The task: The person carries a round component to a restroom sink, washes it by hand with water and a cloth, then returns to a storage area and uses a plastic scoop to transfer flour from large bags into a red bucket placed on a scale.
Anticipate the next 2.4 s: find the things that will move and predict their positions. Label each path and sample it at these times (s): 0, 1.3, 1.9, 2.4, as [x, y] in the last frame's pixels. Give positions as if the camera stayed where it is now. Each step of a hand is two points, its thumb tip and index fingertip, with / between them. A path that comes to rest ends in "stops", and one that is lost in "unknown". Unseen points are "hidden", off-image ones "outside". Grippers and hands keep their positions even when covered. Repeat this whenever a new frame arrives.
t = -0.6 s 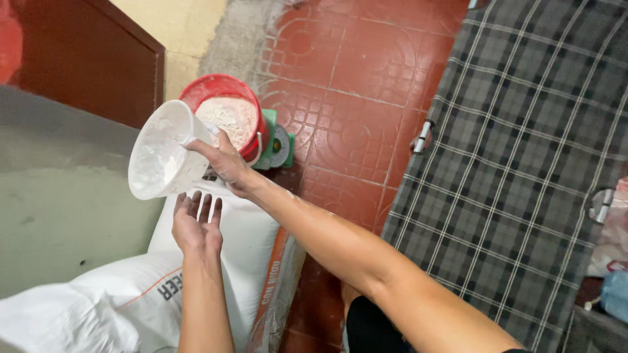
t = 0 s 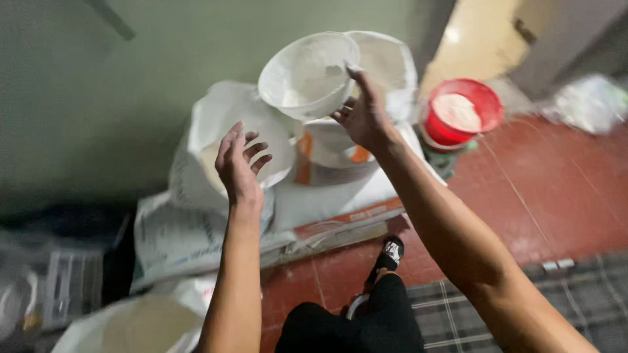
translucent white plastic scoop: [309, 76] [192, 317] [188, 319] [143, 316]
left hand: [242, 137]/[244, 124] outside outside outside
right hand: [358, 74]/[345, 69] [188, 324]/[190, 293] [200, 298]/[191, 279] [165, 303]/[157, 286]

